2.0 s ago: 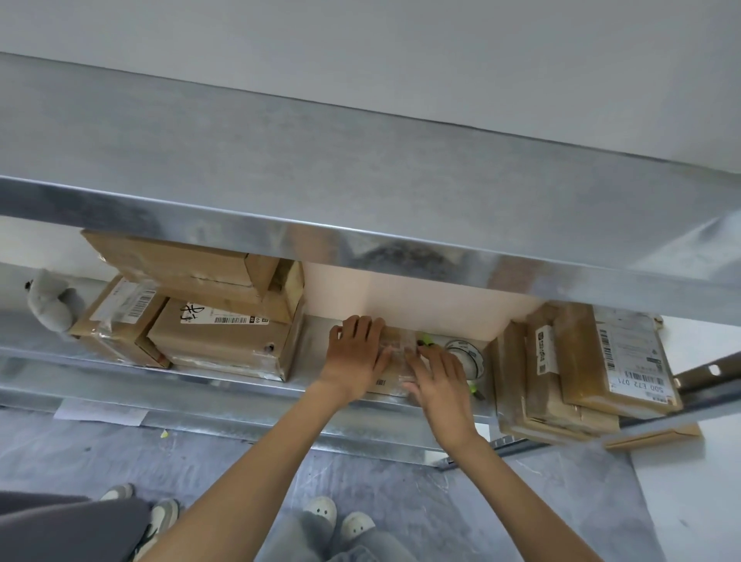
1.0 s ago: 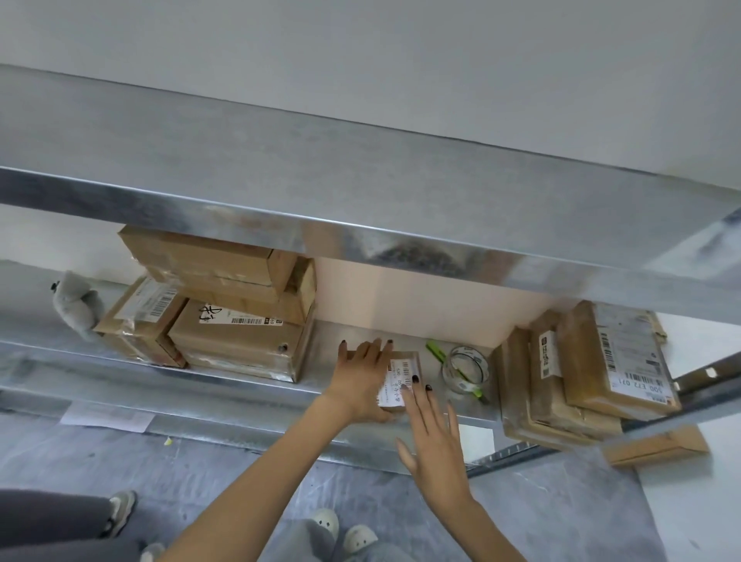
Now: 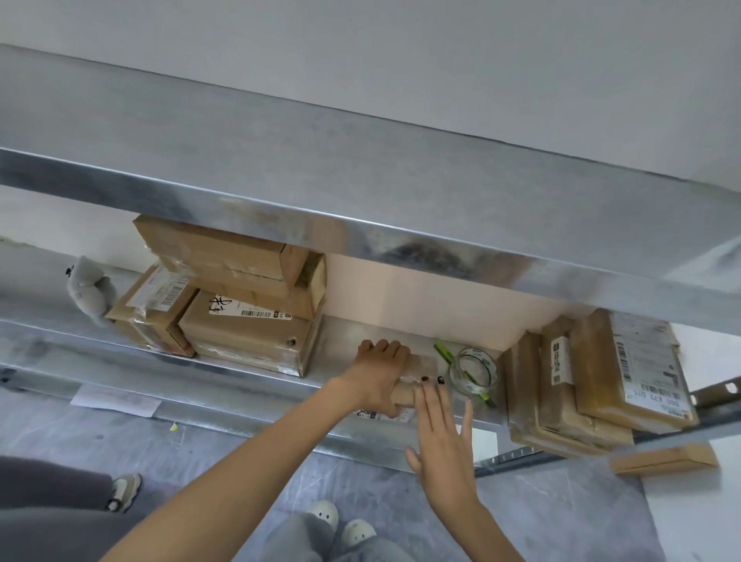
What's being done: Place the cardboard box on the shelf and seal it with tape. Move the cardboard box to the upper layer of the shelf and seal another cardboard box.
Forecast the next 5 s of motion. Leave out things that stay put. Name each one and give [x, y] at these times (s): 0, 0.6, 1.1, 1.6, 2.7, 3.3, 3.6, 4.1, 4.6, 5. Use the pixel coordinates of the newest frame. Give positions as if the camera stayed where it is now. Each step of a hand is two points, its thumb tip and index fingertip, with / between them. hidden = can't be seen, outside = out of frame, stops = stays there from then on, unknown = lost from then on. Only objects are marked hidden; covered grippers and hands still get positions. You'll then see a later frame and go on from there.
small cardboard box with black-scribbled label: [397, 385] [402, 369] [399, 373] [398, 365] [367, 391] [191, 64] [215, 42] stops
cardboard box with red airplane print: [222, 253] [222, 253] [222, 253] [222, 253] [222, 253] [222, 253] [222, 253] [222, 253] [224, 242] [244, 269]
left hand: [394, 410]/[402, 354] [407, 393]/[415, 332] [400, 407]/[405, 340] [403, 372]/[360, 336] [248, 377]/[284, 396] outside/[73, 50] outside/[153, 17] outside/[10, 123] [204, 255]/[150, 209] [216, 264]/[160, 225]
right hand: [407, 479]/[422, 395] [419, 408]/[425, 343] [400, 404]/[417, 339] [404, 369]/[436, 329] [489, 383]/[426, 392] outside/[295, 29] [261, 35]/[302, 26] [247, 181]/[229, 166] [262, 271]/[287, 243] [296, 284]/[322, 269]

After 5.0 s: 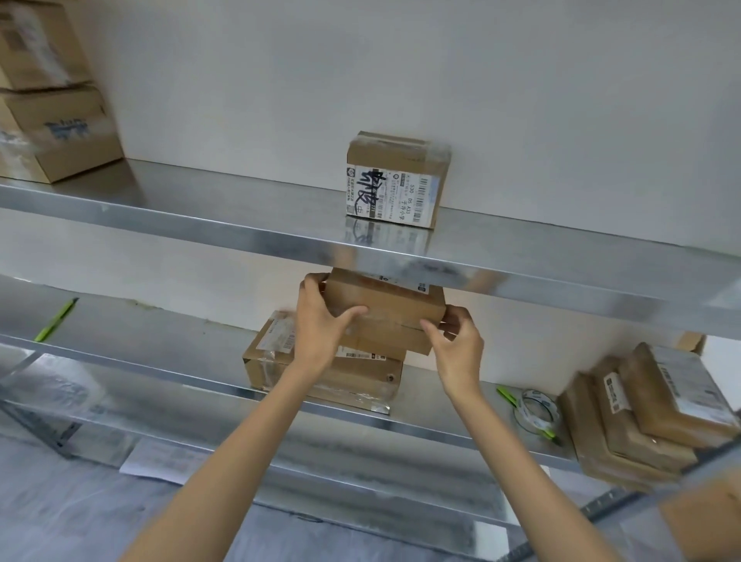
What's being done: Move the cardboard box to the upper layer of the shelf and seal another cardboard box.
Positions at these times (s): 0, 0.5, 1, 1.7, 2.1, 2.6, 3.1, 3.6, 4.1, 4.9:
cardboard box with red airplane print: [383, 309] [491, 361] [479, 396] [474, 403] [478, 398] [469, 400] [476, 398] [489, 389] stops
roll of clear tape: [537, 413] [537, 413] [537, 413] [537, 413] [537, 413] [537, 413] [533, 412] [541, 380] [496, 376] [475, 386]
left hand: [368, 305]/[328, 280] [476, 372]/[436, 326] [469, 404]/[436, 383] [424, 415]/[434, 415] [441, 401]/[434, 397] [420, 421]/[427, 405] [429, 417]/[433, 379] [478, 372]/[480, 351] [504, 358]/[508, 349] [475, 334]/[484, 332]
right hand: [420, 319]/[436, 309] [530, 393]/[545, 380] [518, 413]/[522, 414] [521, 436]/[519, 419] [527, 419]/[528, 411] [524, 439]/[515, 416] [545, 430]/[534, 425] [542, 379]/[543, 375] [504, 373]/[504, 349] [477, 357]/[474, 378]

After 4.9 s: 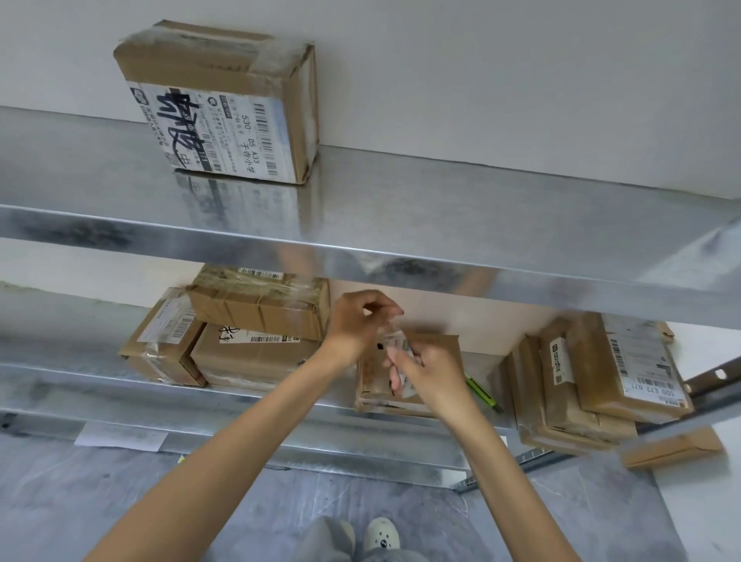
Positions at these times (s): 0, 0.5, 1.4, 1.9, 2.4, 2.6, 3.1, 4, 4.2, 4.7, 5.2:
cardboard box with red airplane print: [411, 373] [411, 373] [411, 373] [411, 373] [411, 373] [411, 373] [411, 373] [425, 377] stops
roll of clear tape: [401, 366] [384, 403] [379, 437] [390, 434] [392, 434] [395, 436] [400, 439] [395, 442] [397, 442] [400, 427] [406, 430]
left hand: [394, 311]/[401, 312] [386, 302]/[394, 302] [379, 328]/[381, 332] [381, 328]/[386, 330] [383, 333]/[371, 326] [384, 334]/[378, 328] [384, 333]/[383, 335] [405, 390]/[391, 336] [408, 417]/[391, 338] [414, 389]/[387, 353] [410, 360]/[408, 355]
right hand: [388, 346]/[384, 372] [388, 374]/[368, 402] [372, 406]/[363, 441] [384, 404]/[375, 441] [391, 399]/[383, 435] [395, 400]/[387, 438] [394, 403]/[391, 438] [391, 420]/[380, 440] [389, 456]/[382, 456] [392, 435]/[383, 440] [394, 405]/[386, 430]

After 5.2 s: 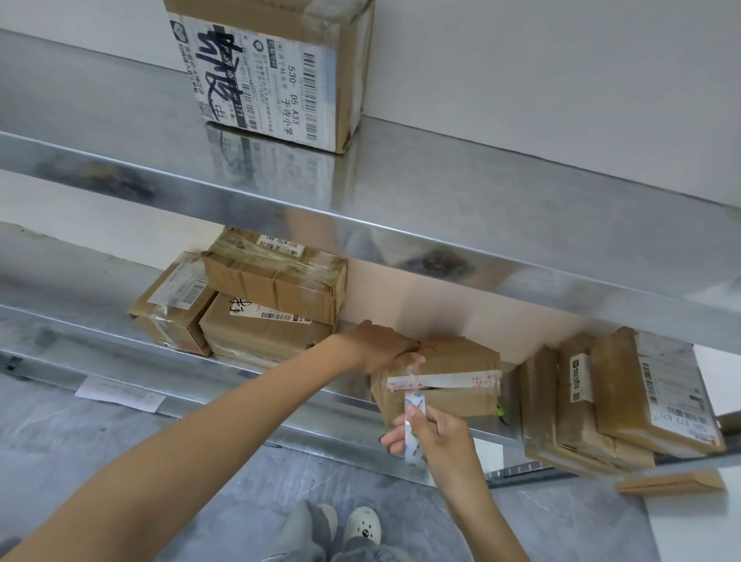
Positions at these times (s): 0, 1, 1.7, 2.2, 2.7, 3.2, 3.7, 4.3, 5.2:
cardboard box with red airplane print: [438, 380] [425, 377] [426, 376] [428, 370] [425, 371] [425, 385] [428, 377] [426, 364] [428, 368]
roll of clear tape: [415, 429] [399, 434] [392, 421] [388, 443] [394, 431] [380, 453] [386, 445] [397, 429] [399, 429]
left hand: [423, 357]/[420, 351] [399, 343]/[400, 338] [413, 394]/[405, 319] [413, 371]/[411, 326] [414, 330]/[412, 333] [400, 347]/[393, 335] [412, 408]/[401, 337] [418, 340]/[401, 339] [417, 332]/[402, 333]
right hand: [405, 401]/[393, 426] [395, 397]/[385, 433] [386, 417]/[367, 426] [391, 419]/[377, 457] [397, 412]/[378, 442] [386, 419]/[373, 462] [388, 429]/[373, 448] [400, 400]/[384, 448] [392, 410]/[383, 444]

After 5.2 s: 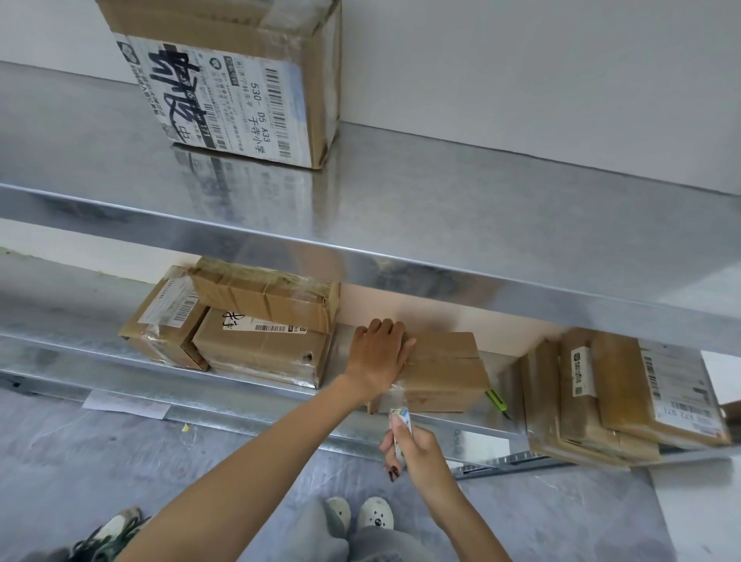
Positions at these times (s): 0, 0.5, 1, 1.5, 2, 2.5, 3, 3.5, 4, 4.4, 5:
cardboard box with red airplane print: [427, 371] [428, 372] [429, 371] [422, 368] [414, 354] stops
roll of clear tape: [401, 437] [398, 442] [401, 447] [378, 423] [374, 419] [371, 413] [370, 416] [372, 417] [375, 416] [378, 414] [363, 444]
lime green utility knife: [497, 400] [497, 400] [497, 400] [497, 400] [497, 400] [478, 376] [500, 366] [423, 336] [417, 345] [418, 315] [380, 361]
left hand: [414, 336]/[400, 336] [377, 348]/[381, 349] [404, 418]/[409, 412] [386, 393]/[393, 395] [390, 394]/[390, 389] [386, 386]/[387, 383] [386, 386]/[387, 385] [382, 387]/[388, 386] [386, 385]/[391, 382] [388, 382]/[392, 382] [381, 417]/[383, 418]
right hand: [393, 418]/[385, 453] [393, 415]/[384, 433] [390, 432]/[381, 443] [425, 397]/[421, 352] [436, 358]/[438, 339] [477, 381]/[485, 381] [492, 353]/[490, 373] [410, 333]/[409, 345] [407, 346]/[406, 347] [415, 328]/[406, 332] [377, 372]/[373, 345]

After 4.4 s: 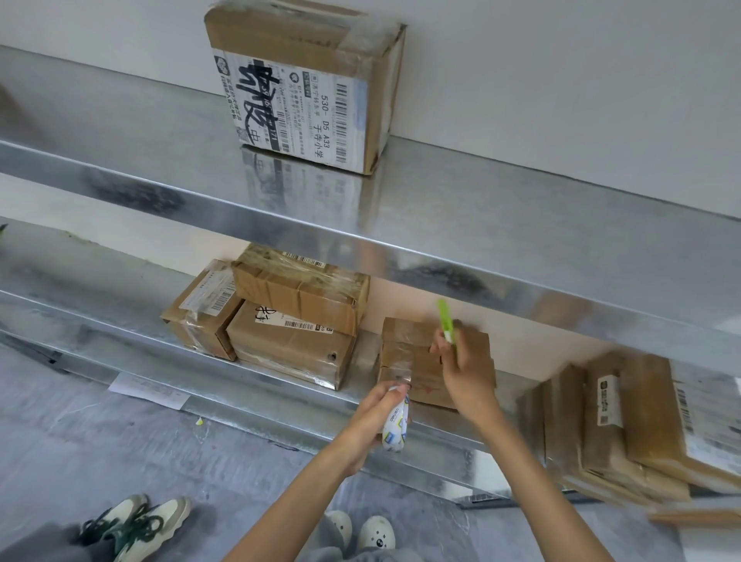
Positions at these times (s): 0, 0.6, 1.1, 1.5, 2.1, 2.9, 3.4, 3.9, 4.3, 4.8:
roll of clear tape: [396, 419] [379, 448] [398, 442] [425, 428] [443, 421] [462, 394] [455, 392] [452, 408] [529, 401] [509, 396]
lime green utility knife: [446, 323] [403, 365] [501, 352] [500, 398] [515, 406] stops
left hand: [409, 388]/[413, 390] [400, 423]/[401, 424] [417, 417]/[422, 418] [445, 411]/[447, 399] [446, 383]/[458, 382] [445, 381]/[444, 380] [424, 377]/[424, 378] [445, 378]/[450, 380] [424, 353]/[420, 319] [401, 369]/[396, 326]
right hand: [440, 338]/[430, 341] [398, 379]/[396, 351] [490, 349]/[496, 367] [508, 407]/[498, 386] [444, 381]/[415, 394] [430, 391]/[428, 421] [423, 392]/[424, 379] [431, 406]/[422, 424] [508, 395]/[499, 412] [492, 395]/[488, 397]

